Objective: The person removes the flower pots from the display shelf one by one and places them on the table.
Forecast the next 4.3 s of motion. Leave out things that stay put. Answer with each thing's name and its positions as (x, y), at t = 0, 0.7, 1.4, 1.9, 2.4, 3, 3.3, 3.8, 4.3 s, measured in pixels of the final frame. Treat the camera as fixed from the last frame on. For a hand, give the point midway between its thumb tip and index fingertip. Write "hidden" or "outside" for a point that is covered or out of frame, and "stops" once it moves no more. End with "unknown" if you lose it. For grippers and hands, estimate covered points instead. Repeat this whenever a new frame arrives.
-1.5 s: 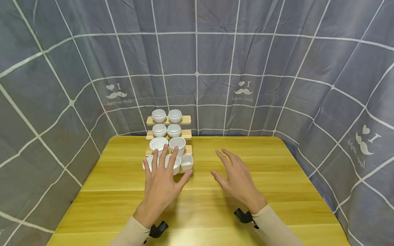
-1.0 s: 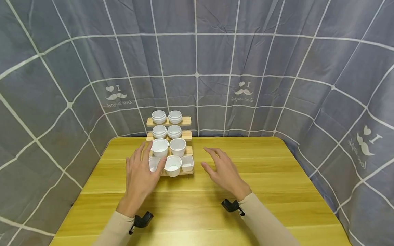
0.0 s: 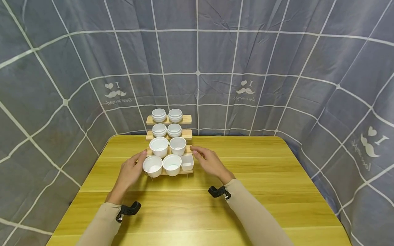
tiered wooden display shelf: (169, 146) (169, 149) (177, 152) (183, 155) (190, 159) (197, 163) stops
small round white flower pot: (175, 115) (176, 119) (184, 121) (190, 124) (198, 127) (204, 131) stops
small round white flower pot: (159, 115) (159, 119) (167, 121) (173, 123) (180, 127) (186, 129) stops
left hand: (143, 151) (144, 155) (151, 159) (157, 161) (164, 163) (170, 168) (172, 169) (173, 168) (173, 162)
right hand: (189, 150) (190, 153) (198, 158) (204, 161) (211, 166) (218, 170) stops

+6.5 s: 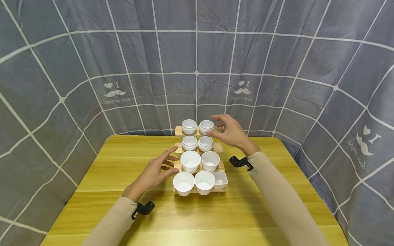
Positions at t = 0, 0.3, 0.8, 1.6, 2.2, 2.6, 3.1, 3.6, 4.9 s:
small round white flower pot: (206, 127) (206, 127) (207, 127) (208, 127) (216, 126) (223, 126) (231, 126) (237, 133) (235, 151)
right hand: (206, 126) (203, 126) (202, 126) (203, 127) (212, 125) (219, 126) (227, 126) (233, 133) (232, 151)

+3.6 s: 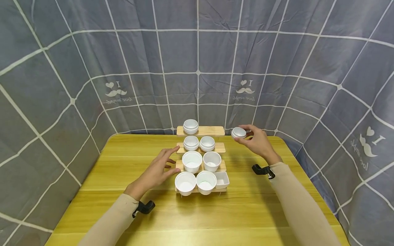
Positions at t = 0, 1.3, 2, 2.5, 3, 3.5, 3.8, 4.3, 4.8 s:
small round white flower pot: (239, 133) (237, 151) (236, 152) stops
right hand: (235, 133) (234, 151) (233, 152) (233, 152) (233, 151) (235, 150) (236, 147) (234, 139) (231, 132)

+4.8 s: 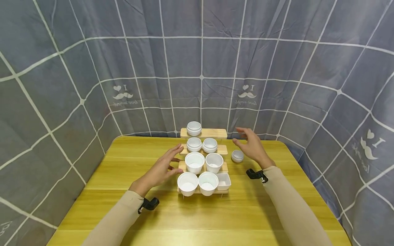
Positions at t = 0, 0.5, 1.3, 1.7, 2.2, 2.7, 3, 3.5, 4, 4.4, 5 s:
right hand: (233, 134) (228, 129) (217, 125) (212, 125) (208, 125) (205, 125) (202, 126) (197, 127) (193, 128) (191, 128) (190, 127)

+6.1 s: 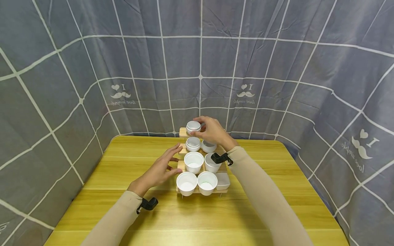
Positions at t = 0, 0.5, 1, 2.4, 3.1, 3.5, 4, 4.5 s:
small round white flower pot: (193, 128) (194, 127) (196, 125) (210, 123) (220, 126) (225, 126) (231, 129) (235, 131)
right hand: (190, 127) (191, 126) (193, 125) (207, 123) (218, 125) (224, 126) (229, 128) (234, 130)

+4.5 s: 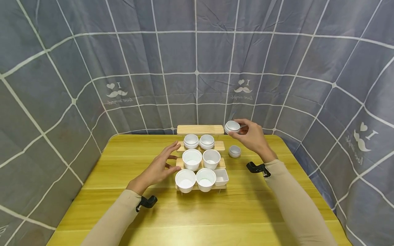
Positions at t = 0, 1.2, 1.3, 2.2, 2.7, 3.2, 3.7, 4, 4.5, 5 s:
small round white flower pot: (232, 128) (238, 134) (239, 134) (242, 137) (243, 139) (244, 141) (245, 142) (246, 143) (246, 146) (247, 147)
right hand: (230, 127) (237, 134) (237, 134) (240, 137) (241, 139) (242, 141) (244, 142) (244, 143) (244, 145) (245, 147)

